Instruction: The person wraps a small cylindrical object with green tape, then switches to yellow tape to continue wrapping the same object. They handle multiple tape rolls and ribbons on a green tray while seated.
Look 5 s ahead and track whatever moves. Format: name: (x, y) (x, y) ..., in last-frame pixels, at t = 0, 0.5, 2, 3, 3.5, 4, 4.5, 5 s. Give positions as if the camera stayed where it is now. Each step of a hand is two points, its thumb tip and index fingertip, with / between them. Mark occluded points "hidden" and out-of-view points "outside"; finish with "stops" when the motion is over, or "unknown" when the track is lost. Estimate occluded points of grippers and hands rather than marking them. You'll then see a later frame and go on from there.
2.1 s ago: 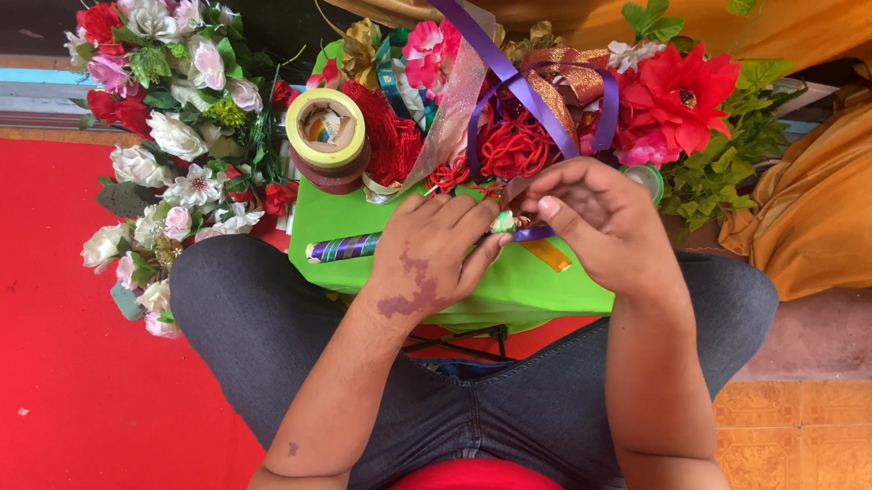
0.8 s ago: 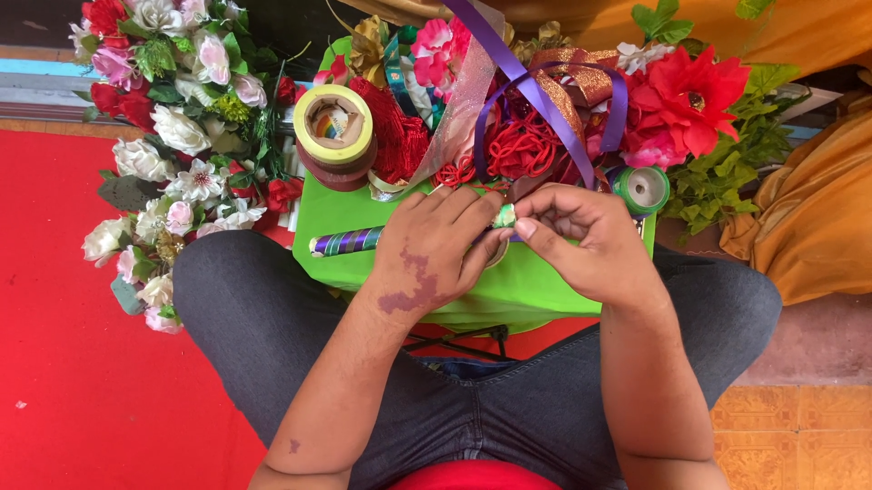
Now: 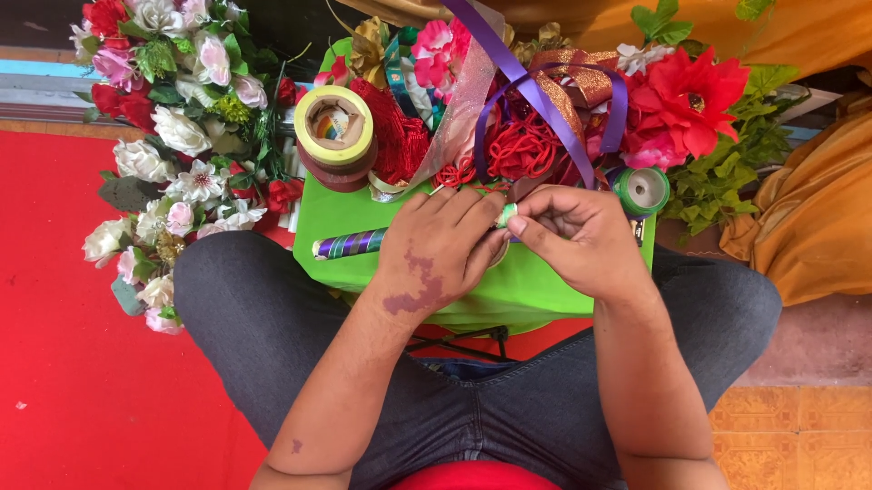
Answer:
purple and green ribbon-wrapped stick: (414, 234) (414, 236) (422, 236) (424, 236) (442, 237) (464, 260) (469, 266) (469, 270)
left hand: (506, 229)/(504, 204) (507, 225)/(501, 204) (503, 225)/(494, 192) (507, 223)/(498, 189) (484, 208)/(492, 198) (486, 217)/(508, 227) (482, 217)/(515, 249) (481, 220)/(526, 233)
right hand: (511, 225)/(510, 223) (508, 210)/(515, 220) (513, 212)/(521, 215) (514, 204)/(519, 207) (526, 203)/(524, 168) (517, 215)/(517, 207) (526, 222)/(519, 212) (523, 231)/(510, 178)

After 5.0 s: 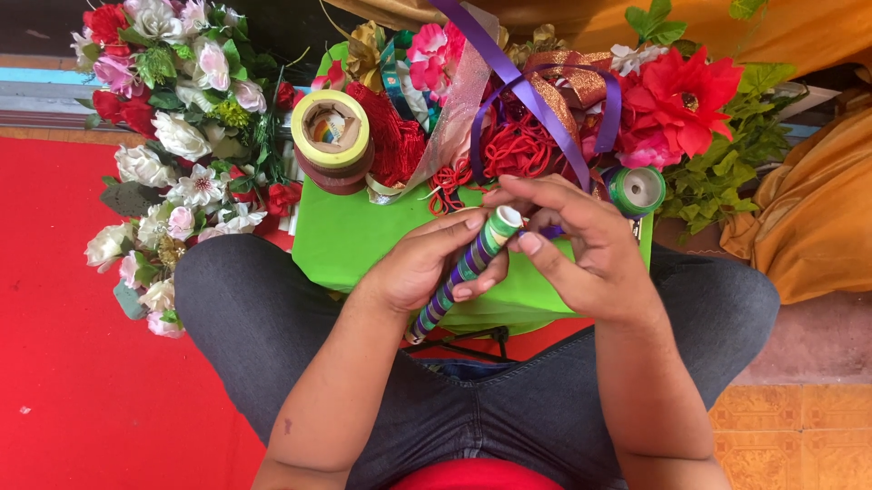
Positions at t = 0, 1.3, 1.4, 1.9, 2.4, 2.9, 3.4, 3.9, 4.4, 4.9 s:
purple and green ribbon-wrapped stick: (465, 271) (427, 201) (433, 199) (456, 177) (472, 175) (454, 171) (443, 161) (380, 154) (381, 178) (384, 176)
left hand: (475, 221)/(520, 234) (382, 161)/(421, 149) (373, 157)/(430, 126) (474, 212)/(467, 173) (477, 196)/(493, 166) (466, 200)/(469, 164) (450, 192)/(464, 146) (409, 177)/(395, 132) (416, 192)/(384, 165) (418, 193)/(400, 152)
right hand: (516, 231)/(502, 179) (454, 273)/(452, 248) (459, 269)/(446, 250) (474, 258)/(453, 221) (458, 262)/(478, 224) (476, 252)/(501, 184) (487, 227)/(506, 172) (532, 207)/(538, 157) (509, 213)/(508, 190) (511, 213)/(522, 188)

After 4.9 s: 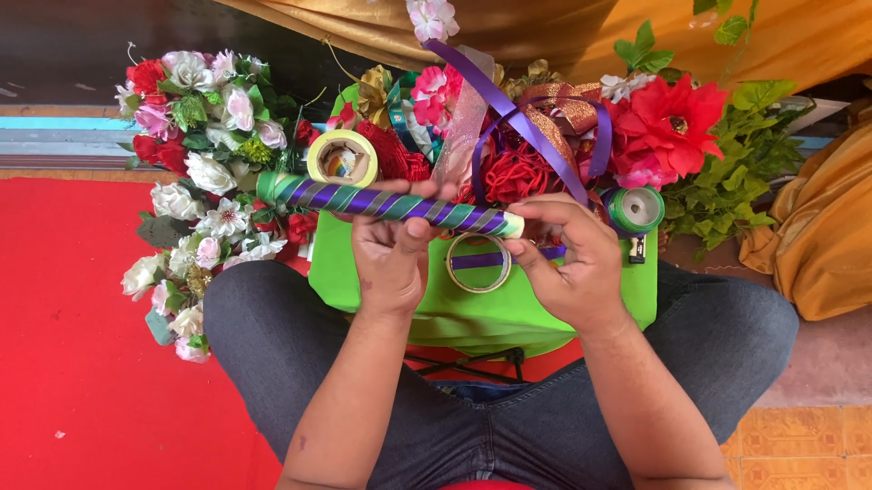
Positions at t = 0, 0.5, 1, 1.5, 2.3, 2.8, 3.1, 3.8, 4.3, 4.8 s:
purple and green ribbon-wrapped stick: (390, 206) (380, 221) (489, 231) (523, 252) (522, 252) (525, 253) (526, 250) (452, 204) (385, 250) (385, 247)
left hand: (421, 220)/(404, 183) (422, 222)/(386, 215) (497, 289)/(473, 246) (515, 304)/(500, 265) (517, 299)/(499, 264) (518, 303)/(502, 268) (518, 297)/(506, 265) (405, 243)/(393, 164) (231, 175)/(266, 157) (244, 175)/(269, 157)
right hand: (507, 236)/(517, 212) (503, 240)/(495, 229) (538, 235)/(538, 181) (567, 219)/(560, 184) (577, 212)/(557, 192) (580, 215)/(559, 193) (577, 213)/(556, 184) (480, 267)/(485, 225) (415, 245)/(395, 239) (408, 241)/(402, 236)

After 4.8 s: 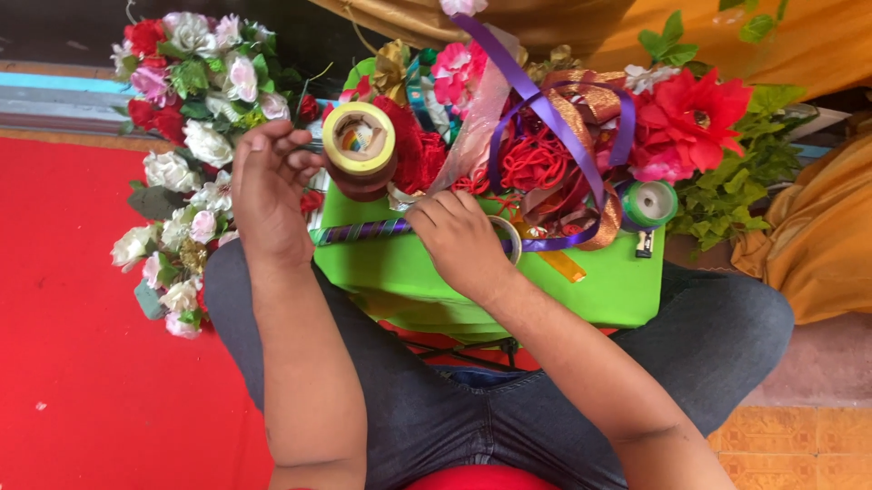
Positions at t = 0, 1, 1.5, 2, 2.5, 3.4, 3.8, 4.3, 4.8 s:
long copper glitter ribbon: (572, 122) (572, 122) (572, 122) (572, 122) (572, 122) (572, 122) (572, 122) (611, 142) (610, 158)
left hand: (258, 143)/(284, 126) (498, 215)/(502, 207) (461, 190)/(469, 181) (468, 193)/(477, 187) (467, 190)/(482, 185) (484, 202)/(502, 201) (518, 229)/(528, 223) (521, 229)/(533, 225) (529, 233)/(544, 225)
right hand: (419, 223)/(413, 217) (644, 237)/(633, 231) (634, 232)/(617, 216) (628, 227)/(608, 212) (531, 278)/(521, 263) (619, 222)/(621, 197) (644, 210)/(643, 207) (641, 192)/(645, 199) (618, 211)/(618, 208)

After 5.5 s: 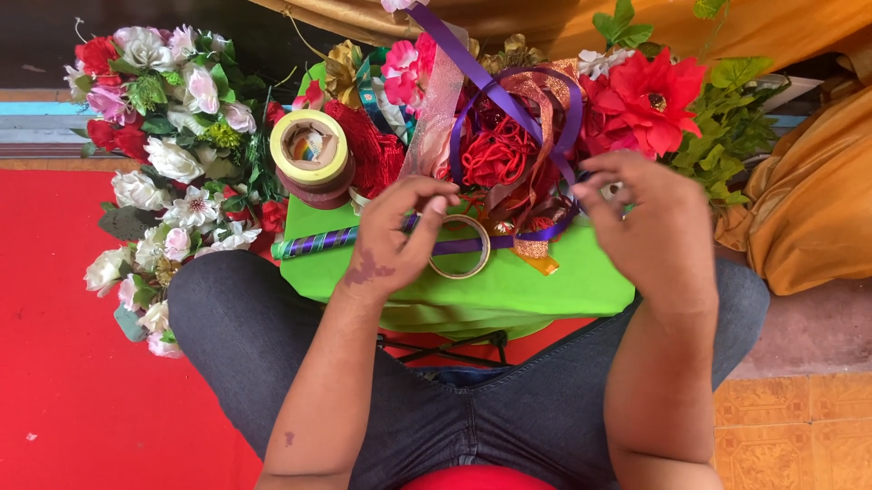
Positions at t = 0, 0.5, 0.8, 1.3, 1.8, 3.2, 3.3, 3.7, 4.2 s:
short copper glitter ribbon piece: hidden hidden hidden hidden hidden (663, 56) (671, 109) (485, 229) (495, 208)
left hand: (443, 199)/(457, 191) (341, 177)/(354, 162) (275, 178)/(287, 162) (281, 172)/(290, 161) (292, 171)/(303, 164) (323, 171)/(331, 163) (354, 179)/(363, 165) (486, 242)/(492, 223) (459, 217)/(462, 210)
right hand: (578, 189)/(581, 167) (475, 241)/(467, 223) (453, 228)/(453, 214) (634, 37)/(621, 27) (588, 58)/(567, 48) (724, 54)/(739, 74) (690, 102)/(713, 112) (496, 231)/(506, 225) (546, 193)/(543, 186)

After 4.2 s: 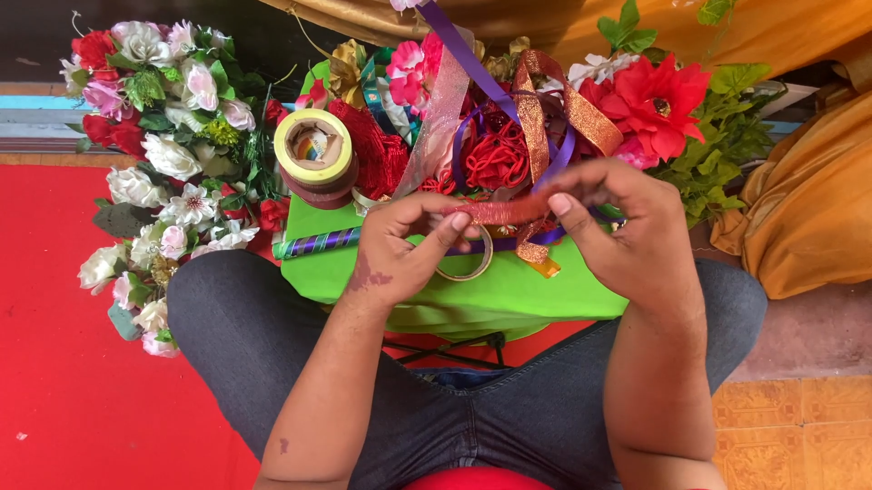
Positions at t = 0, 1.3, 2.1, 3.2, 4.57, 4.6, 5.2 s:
thin yellow tape roll: (462, 252) (460, 228) (461, 185) (451, 192) stops
short copper glitter ribbon piece: (501, 211) (380, 187) (446, 230) (457, 242) (455, 239) (455, 239) (446, 235)
left hand: (465, 220)/(468, 213) (395, 189)/(411, 173) (469, 224)/(475, 202) (481, 237)/(477, 215) (475, 225)/(479, 215) (474, 225)/(479, 216) (469, 220)/(476, 211)
right hand: (553, 197)/(550, 190) (475, 262)/(466, 254) (486, 216)/(499, 203) (489, 204)/(488, 213) (491, 215)/(489, 224) (491, 216)/(489, 224) (482, 214)/(482, 201)

